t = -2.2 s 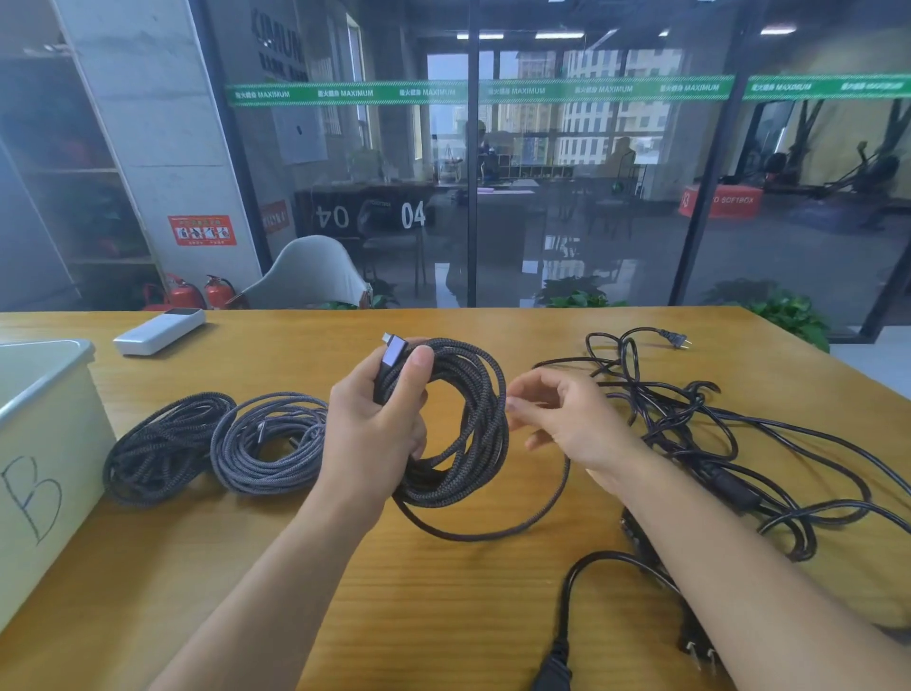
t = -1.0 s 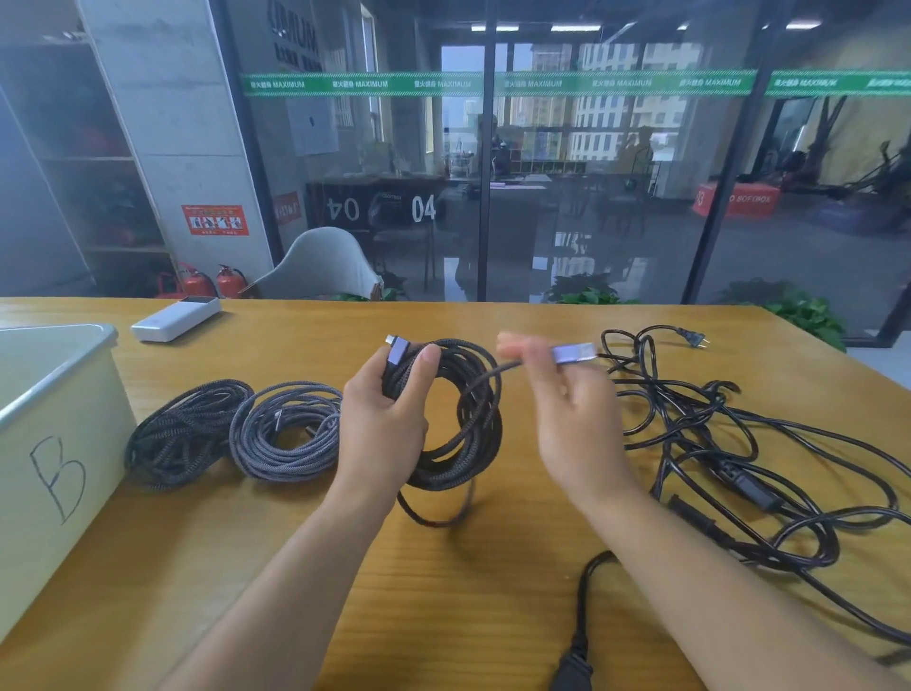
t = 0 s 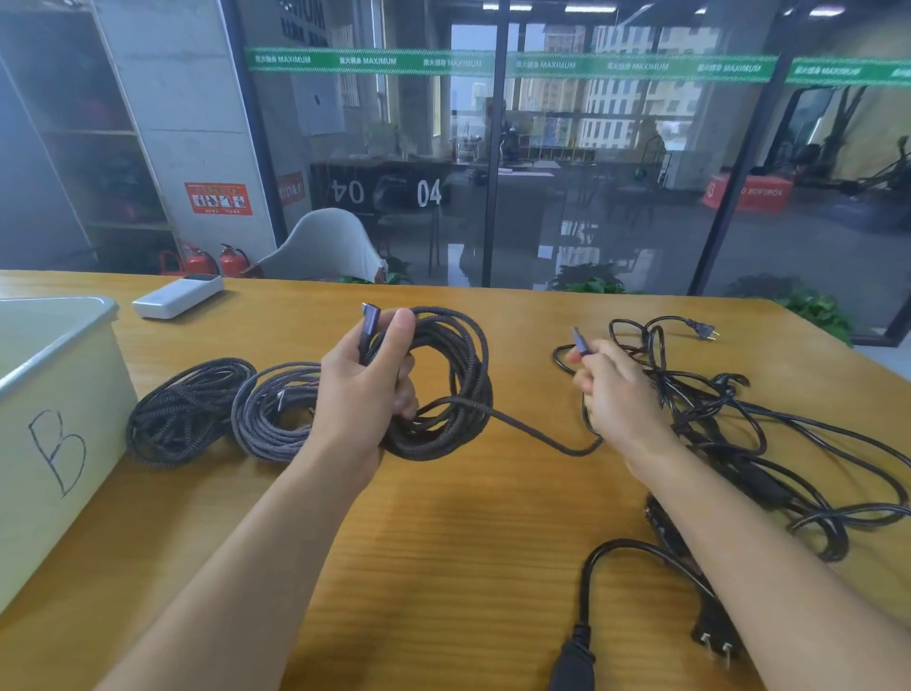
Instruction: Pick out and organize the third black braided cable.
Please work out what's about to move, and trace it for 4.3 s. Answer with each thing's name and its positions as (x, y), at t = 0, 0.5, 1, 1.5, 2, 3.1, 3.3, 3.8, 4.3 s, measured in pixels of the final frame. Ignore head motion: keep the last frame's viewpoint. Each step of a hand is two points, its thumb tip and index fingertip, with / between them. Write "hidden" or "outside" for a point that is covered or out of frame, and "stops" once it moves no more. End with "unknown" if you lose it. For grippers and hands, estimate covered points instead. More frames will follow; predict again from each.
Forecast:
black braided USB cable: (448, 388) (480, 406) (484, 410) (459, 400) (428, 390) (478, 398) (462, 393) (478, 393) (488, 390)
left hand: (405, 310)/(414, 330) (452, 329)/(459, 355) (459, 331)/(470, 351) (426, 326)/(430, 349) (400, 319)/(403, 330) (447, 322)/(461, 338) (432, 315)/(447, 331) (452, 325)/(463, 333) (462, 332)/(466, 327)
right hand: (592, 354)/(566, 360) (509, 387)/(472, 398) (459, 390)/(462, 397) (596, 315)/(564, 357) (648, 314)/(648, 357) (514, 372)/(479, 394) (507, 346)/(466, 385) (477, 401)/(482, 374) (487, 385)/(506, 361)

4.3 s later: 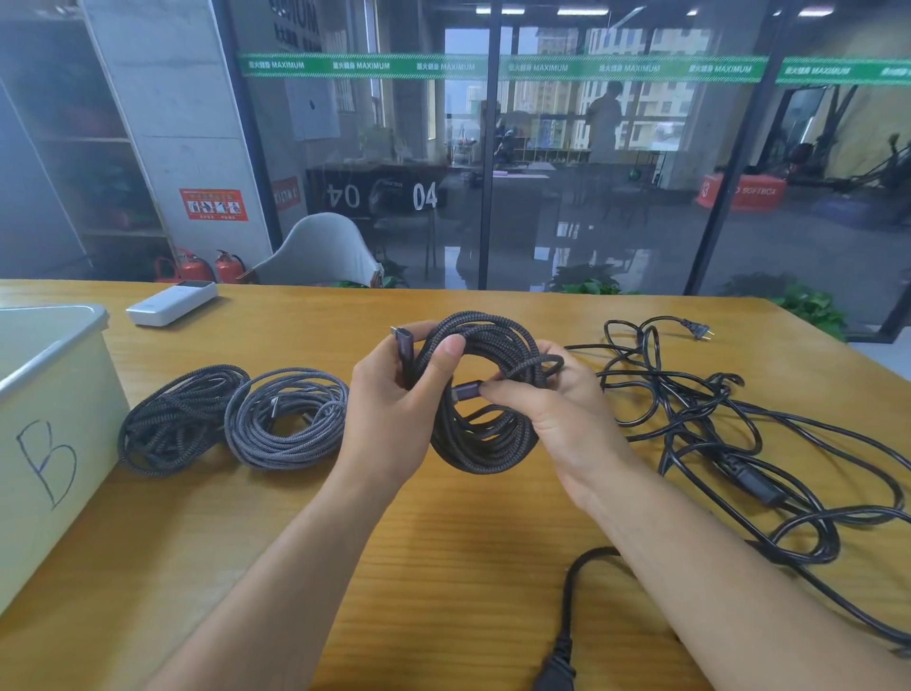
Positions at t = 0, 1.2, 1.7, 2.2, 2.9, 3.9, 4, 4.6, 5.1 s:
black braided USB cable: (481, 393) (481, 397) (488, 406) (475, 405) (472, 408) (499, 426) (497, 427) (494, 428) (506, 408)
left hand: (454, 336)/(458, 331) (455, 345)/(458, 340) (474, 368)/(471, 344) (457, 356)/(454, 348) (452, 357)/(440, 370) (439, 365)/(458, 354) (436, 372)/(457, 362) (434, 375)/(455, 372) (441, 393)/(460, 386)
right hand: (481, 388)/(499, 364) (485, 385)/(500, 354) (486, 392)/(498, 357) (478, 429)/(509, 321) (507, 359)/(512, 345) (497, 386)/(509, 368) (493, 392)/(508, 368) (503, 403)/(504, 379) (517, 371)/(511, 354)

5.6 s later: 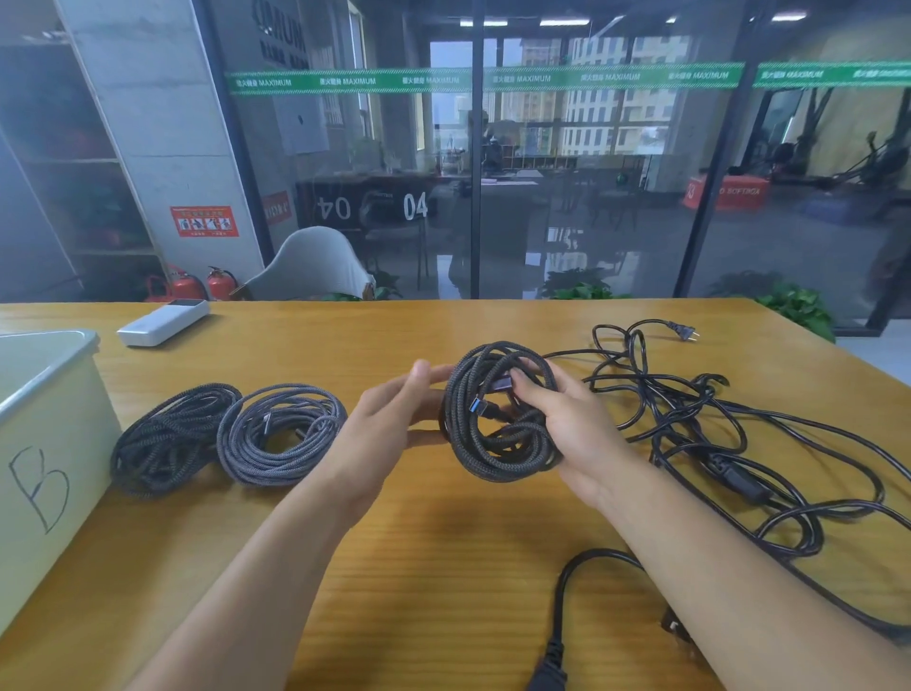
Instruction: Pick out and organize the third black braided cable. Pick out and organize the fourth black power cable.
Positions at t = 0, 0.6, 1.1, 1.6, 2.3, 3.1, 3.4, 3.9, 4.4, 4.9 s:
black braided USB cable: (498, 412) (471, 441) (452, 430) (418, 405) (458, 427) stops
black power cable: (605, 553) (605, 553) (605, 553) (605, 553) (601, 495) (548, 482) (531, 497) (513, 499) (529, 473) (555, 474)
left hand: (434, 367)/(468, 369) (447, 443)/(442, 397) (452, 434)/(426, 384) (404, 403)/(396, 377) (518, 440)/(518, 410) (512, 402)/(542, 420) (497, 393)/(542, 423) (476, 375)/(540, 396) (315, 337)/(366, 321) (383, 328)/(428, 341)
right hand: (513, 373)/(497, 368) (485, 418)/(477, 395) (459, 443)/(484, 377) (426, 419)/(454, 364) (579, 492)/(594, 494) (530, 469)/(540, 502) (520, 484)/(530, 521) (509, 491)/(516, 524) (534, 473)/(536, 529) (566, 458)/(583, 500)

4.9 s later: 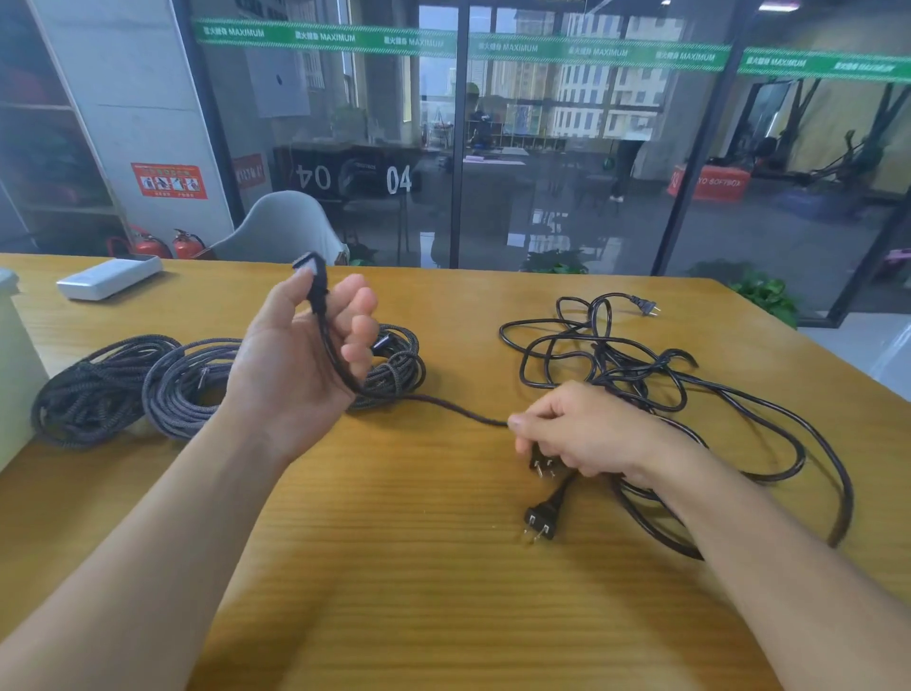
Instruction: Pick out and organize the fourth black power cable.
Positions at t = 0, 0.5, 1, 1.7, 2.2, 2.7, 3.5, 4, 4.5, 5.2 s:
black power cable: (484, 420) (497, 363) (458, 366) (433, 415) (429, 412) (533, 374) (474, 398) (470, 336) (457, 342) (458, 359)
black power cable: (619, 368) (619, 368) (619, 368) (619, 368) (619, 368) (619, 368) (627, 366) (600, 358) (581, 355) (569, 349)
left hand: (322, 274)/(368, 288) (477, 353)/(520, 397) (442, 328)/(481, 353) (396, 296)/(391, 340) (355, 258)/(329, 318) (530, 397)/(487, 448) (443, 340)/(461, 386) (355, 305)/(368, 341) (365, 304)/(394, 339) (383, 311)/(400, 357)
right hand: (511, 417)/(525, 458) (518, 358)/(483, 369) (473, 368)/(474, 372) (434, 430)/(439, 483) (536, 422)/(565, 458) (508, 346)/(535, 376) (496, 391)/(477, 375) (627, 331)/(630, 332) (613, 326)/(613, 307) (555, 336)/(558, 316)

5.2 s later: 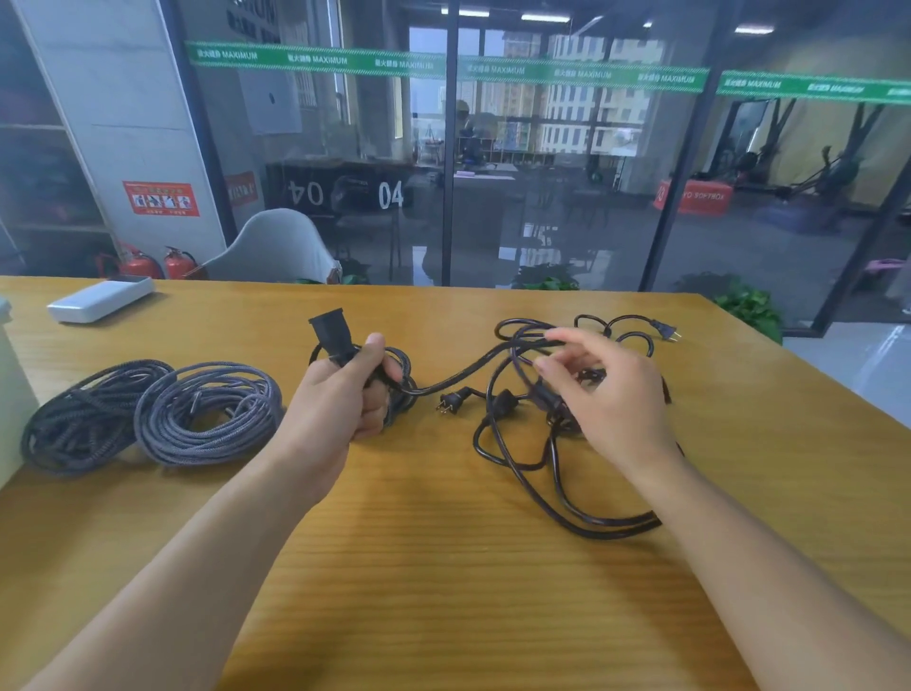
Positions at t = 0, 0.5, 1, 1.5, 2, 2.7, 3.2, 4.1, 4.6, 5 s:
black power cable: (448, 382) (464, 420) (460, 429) (433, 383) (423, 385) (429, 413) (431, 415) (449, 396) (413, 449) (435, 397)
black power cable: (555, 373) (586, 360) (578, 361) (579, 382) (551, 367) (558, 378) (566, 369) (633, 365) stops
left hand: (375, 336)/(392, 381) (451, 365)/(473, 386) (470, 386)/(453, 425) (408, 354)/(400, 395) (378, 338)/(394, 386) (410, 368)/(413, 413) (418, 375)/(404, 411) (390, 356)/(429, 371) (381, 347)/(430, 404) (392, 356)/(414, 429)
right hand: (543, 357)/(546, 337) (486, 396)/(480, 388) (504, 384)/(489, 362) (620, 339)/(619, 356) (532, 381)/(536, 368) (511, 397)/(515, 393) (502, 402)/(497, 389) (520, 348)/(518, 326) (442, 422)/(463, 449) (543, 354)/(545, 377)

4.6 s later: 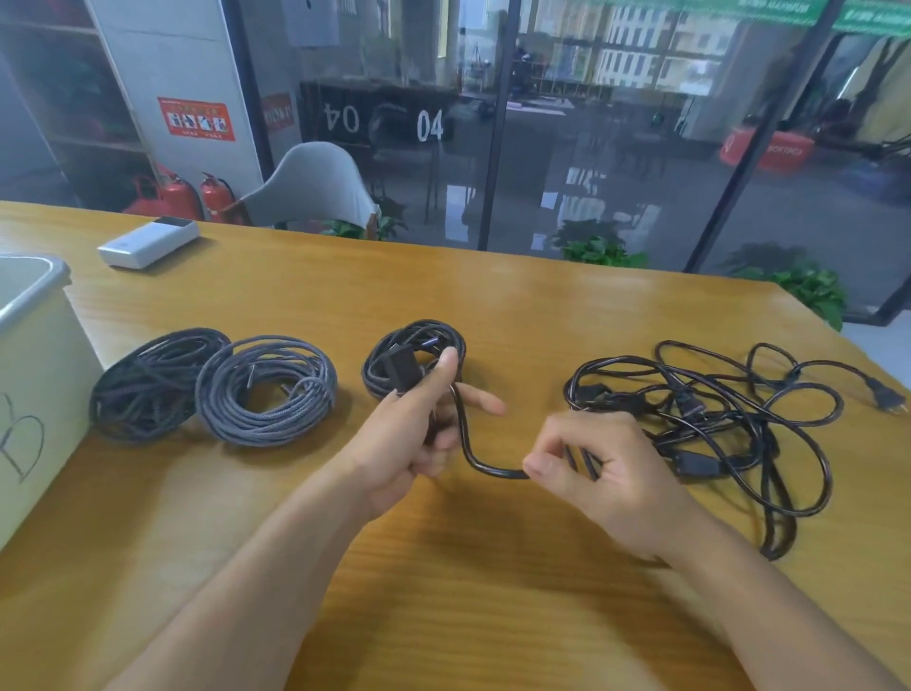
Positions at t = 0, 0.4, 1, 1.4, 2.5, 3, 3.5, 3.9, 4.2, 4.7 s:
black power cable: (484, 469) (505, 406) (521, 440) (518, 437) (444, 442) (516, 446) (546, 429) (511, 407) (483, 424) (486, 435)
left hand: (454, 351)/(499, 413) (466, 362)/(483, 441) (543, 495)/(524, 509) (520, 386)/(565, 480) (423, 307)/(444, 374) (497, 357)/(490, 425) (540, 386)/(535, 443) (499, 379)/(516, 390) (463, 350)/(494, 374) (466, 341)/(467, 390)
right hand: (522, 449)/(540, 478) (628, 371)/(622, 391) (522, 427)/(512, 406) (556, 399)/(504, 400) (511, 500)/(497, 486) (584, 397)/(610, 429) (550, 417)/(567, 379) (561, 409)/(563, 395) (534, 454)/(529, 471) (539, 472)/(565, 497)

